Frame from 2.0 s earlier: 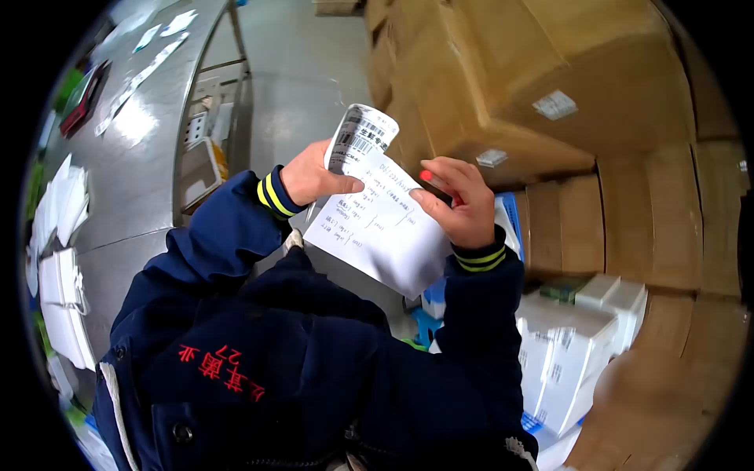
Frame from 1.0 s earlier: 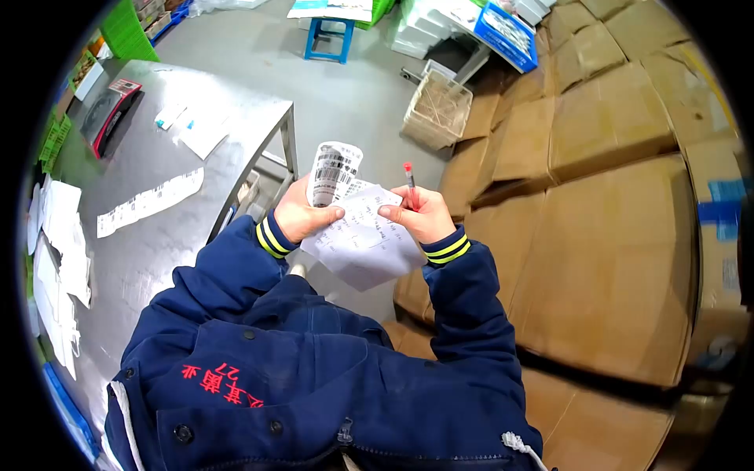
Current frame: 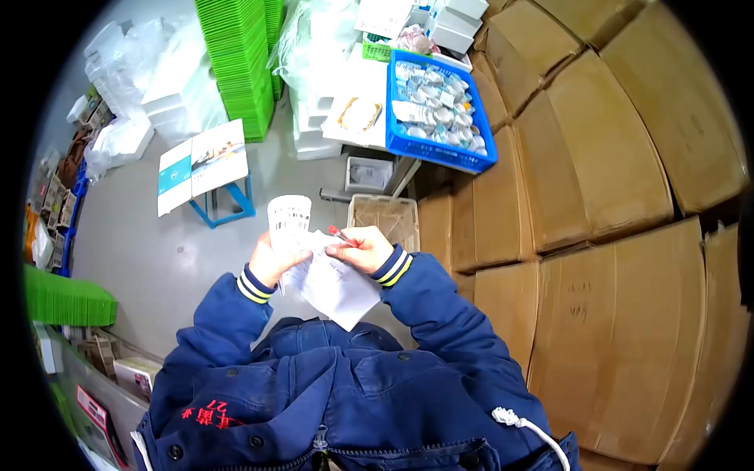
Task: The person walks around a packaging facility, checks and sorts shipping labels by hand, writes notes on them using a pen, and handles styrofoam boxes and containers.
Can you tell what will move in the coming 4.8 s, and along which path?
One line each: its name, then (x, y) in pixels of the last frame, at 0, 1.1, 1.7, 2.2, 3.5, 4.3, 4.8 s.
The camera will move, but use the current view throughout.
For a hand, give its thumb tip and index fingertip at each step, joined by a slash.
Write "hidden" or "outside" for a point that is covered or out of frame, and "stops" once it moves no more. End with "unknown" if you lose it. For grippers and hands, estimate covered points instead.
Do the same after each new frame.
red pen: (343, 237) (438, 82) (446, 137) (424, 169) outside hidden hidden
stack of shipping labels: (289, 221) (367, 41) (430, 70) (437, 58) outside outside hidden
handwritten paper sheet: (333, 280) (376, 67) (419, 97) (414, 64) hidden hidden hidden
left hand: (308, 254)/(307, 233) (371, 52)/(375, 49) (424, 78)/(423, 72) (428, 63)/(429, 72) outside outside unknown
right hand: (329, 252)/(346, 258) (423, 82)/(418, 83) (438, 132)/(430, 134) (422, 156)/(416, 155) outside outside unknown

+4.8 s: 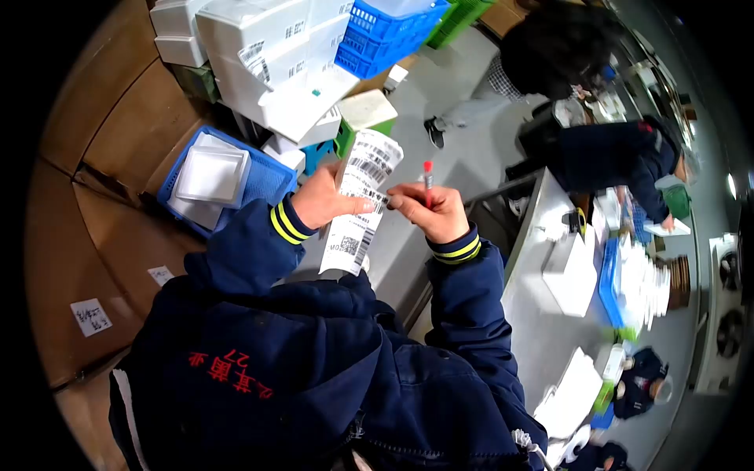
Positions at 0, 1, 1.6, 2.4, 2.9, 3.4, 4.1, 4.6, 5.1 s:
red pen: (428, 185) (402, 38) (357, 20) (347, 10) (339, 3) (499, 223) (455, 330) (515, 275) (518, 281)
stack of shipping labels: (365, 183) (373, 48) (247, 47) (174, 55) (160, 36) (477, 90) (513, 234) (526, 173) (501, 126)
white styrofoam box: (253, 35) (253, 35) (253, 35) (246, 21) outside (507, 160) (498, 284) stops
white liner sheet: hidden hidden hidden (246, 2) outside (530, 150) (519, 283) (560, 261) (548, 252)
single shipping label: (352, 232) (380, 72) (300, 60) hidden hidden hidden (479, 221) (497, 179) (473, 131)
left hand: (373, 206)/(376, 180) (389, 61)/(385, 52) (273, 46)/(262, 44) (203, 61)/(204, 60) (238, 43)/(239, 40) (454, 115)/(468, 118) (500, 239)/(506, 243) (520, 184)/(526, 187) (496, 137)/(503, 144)
right hand: (401, 197)/(397, 193) (403, 58)/(397, 58) (358, 31)/(343, 29) (285, 30)/(281, 25) (345, 16)/(344, 0) (483, 224)/(483, 214) (452, 318)/(445, 319) (515, 296)/(529, 286) (512, 271)/(519, 286)

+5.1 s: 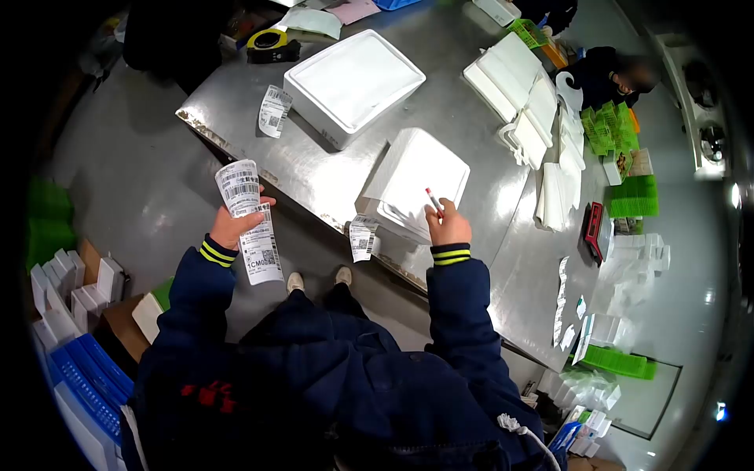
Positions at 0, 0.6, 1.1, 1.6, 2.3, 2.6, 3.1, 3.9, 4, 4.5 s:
red pen: (435, 203) (465, 187) (458, 190) (445, 224) (254, 299) (215, 316) (183, 343) (182, 355) (187, 359) (187, 380)
stack of shipping labels: (242, 195) (259, 208) (258, 215) (263, 220) (202, 358) (203, 360) (201, 377) (216, 395) (221, 397) (266, 430)
white liner sheet: (429, 179) (426, 177) (415, 172) stops
single shipping label: (259, 247) (278, 253) (282, 256) (291, 262) (246, 362) (243, 356) (236, 372) (223, 360) (228, 361) (258, 402)
left hand: (265, 216)/(264, 188) (277, 225)/(273, 203) (277, 230)/(272, 211) (285, 233)/(278, 216) (221, 354)/(211, 344) (215, 351)/(208, 346) (214, 370)/(200, 367) (210, 370)/(206, 378) (214, 372)/(211, 379) (254, 414)/(256, 421)
right hand: (424, 208)/(439, 200) (446, 195)/(447, 197) (434, 198)/(446, 186) (425, 219)/(421, 224) (255, 328)/(252, 322) (227, 340)/(226, 338) (211, 353)/(211, 357) (202, 358)/(207, 357) (209, 361)/(216, 361) (207, 384)/(202, 384)

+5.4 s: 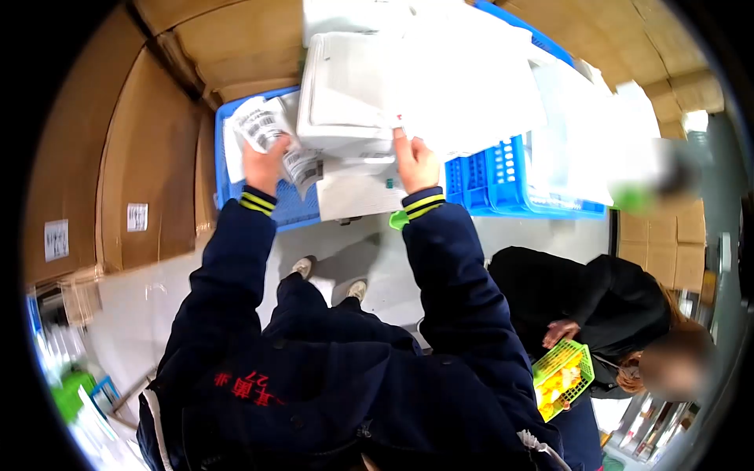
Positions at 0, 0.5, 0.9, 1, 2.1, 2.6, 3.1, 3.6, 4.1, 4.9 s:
red pen: (401, 127) (352, 100) (391, 207) (420, 240) (446, 361) (411, 448) outside outside (484, 406) (536, 337)
stack of shipping labels: (262, 125) (253, 62) (279, 85) (318, 94) (488, 250) (487, 378) outside (474, 448) (492, 380) (510, 318)
white styrofoam box: (350, 94) (318, 82) (360, 137) (396, 163) (482, 311) (460, 415) outside outside stops
single shipping label: (302, 168) (259, 148) hidden hidden (422, 258) (429, 369) (431, 437) outside outside hidden
single shipping label: hidden hidden hidden hidden hidden hidden hidden hidden (482, 381) (493, 344)
left hand: (289, 134)/(282, 126) (247, 81)/(256, 81) (280, 120)/(289, 116) (316, 131)/(326, 128) (469, 268)/(476, 263) (471, 391)/(477, 385) outside (468, 454)/(465, 453) (488, 390)/(489, 390) (508, 338)/(515, 325)
right hand: (395, 133)/(404, 156) (331, 123)/(333, 138) (376, 228)/(378, 234) (405, 257)/(406, 262) (440, 348)/(429, 349) (413, 434)/(404, 430) outside outside (487, 393)/(481, 393) (514, 335)/(516, 334)

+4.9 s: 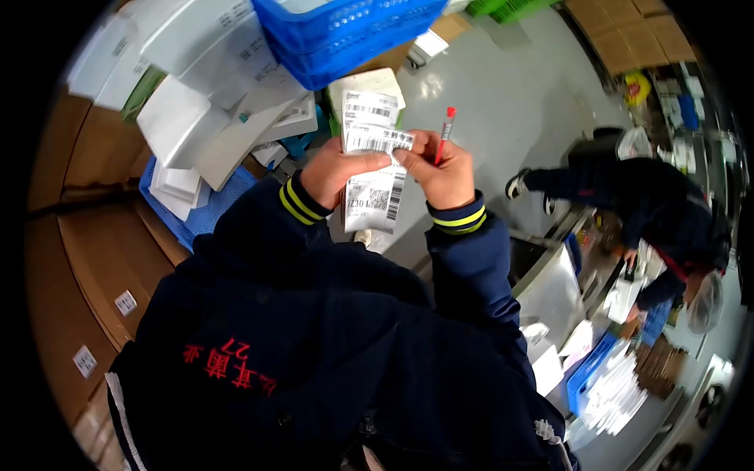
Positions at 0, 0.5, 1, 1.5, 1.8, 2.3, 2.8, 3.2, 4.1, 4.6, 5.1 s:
red pen: (444, 135) (273, 120) (207, 163) (238, 129) (254, 7) outside outside (252, 36) outside (477, 432) (359, 158)
stack of shipping labels: (370, 135) (209, 162) (152, 173) (154, 142) (155, 81) (148, 73) (136, 62) (140, 134) (543, 438) (510, 363) (271, 156)
white styrofoam box: (194, 29) (194, 29) (194, 29) (194, 29) (194, 29) (187, 9) (196, 7) (186, 57) (511, 464) (505, 455) (505, 455)
single shipping label: (376, 183) (248, 205) (203, 208) (202, 176) (196, 78) (201, 64) (191, 73) (260, 178) (495, 425) (502, 421) (502, 421)
single shipping label: hidden hidden hidden hidden hidden hidden hidden hidden hidden (506, 364) (270, 160)
left hand: (384, 161)/(396, 139) (224, 183)/(226, 157) (168, 200)/(174, 178) (173, 147)/(177, 133) (173, 72)/(161, 78) (172, 58)/(151, 70) (151, 64)/(152, 63) (172, 127)/(153, 107) (525, 443)/(532, 434) (512, 374)/(517, 368) (295, 199)/(335, 186)
right hand: (403, 152)/(406, 150) (259, 160)/(252, 161) (196, 179)/(197, 184) (220, 144)/(219, 147) (228, 35)/(232, 28) outside outside (218, 63)/(234, 50) outside (474, 414)/(480, 408) (334, 190)/(340, 196)

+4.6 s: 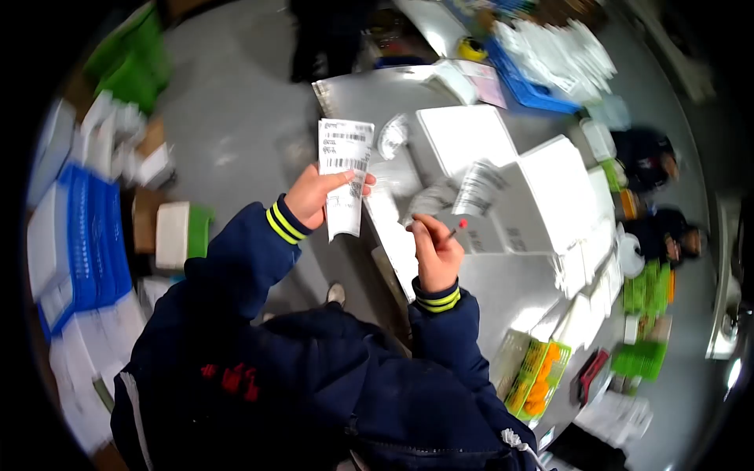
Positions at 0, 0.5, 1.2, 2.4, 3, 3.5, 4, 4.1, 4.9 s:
red pen: (454, 232) (132, 275) (97, 298) (96, 241) (92, 269) (112, 291) (107, 278) (100, 257) (83, 299)
stack of shipping labels: (344, 174) (134, 325) (120, 349) (119, 332) (118, 331) (119, 326) (118, 326) (117, 329) (100, 350)
single shipping label: (344, 179) (136, 326) (122, 348) (112, 279) (108, 308) (100, 297) (98, 292) (96, 295) (82, 319)
single shipping label: hidden hidden hidden (122, 330) (120, 331) (122, 326) (116, 312) (112, 295) (92, 329)
left hand: (354, 173)/(365, 164) (140, 322)/(143, 295) (117, 350)/(112, 327) (109, 330)/(110, 312) (110, 331)/(109, 314) (111, 328)/(110, 313) (110, 325)/(109, 310) (108, 324)/(107, 310) (93, 352)/(91, 333)
right hand: (419, 230)/(418, 220) (143, 297)/(149, 294) (112, 328)/(113, 328) (104, 269)/(112, 262) (103, 302)/(105, 296) (121, 311)/(117, 301) (113, 294)/(116, 293) (108, 278)/(113, 278) (94, 324)/(91, 317)

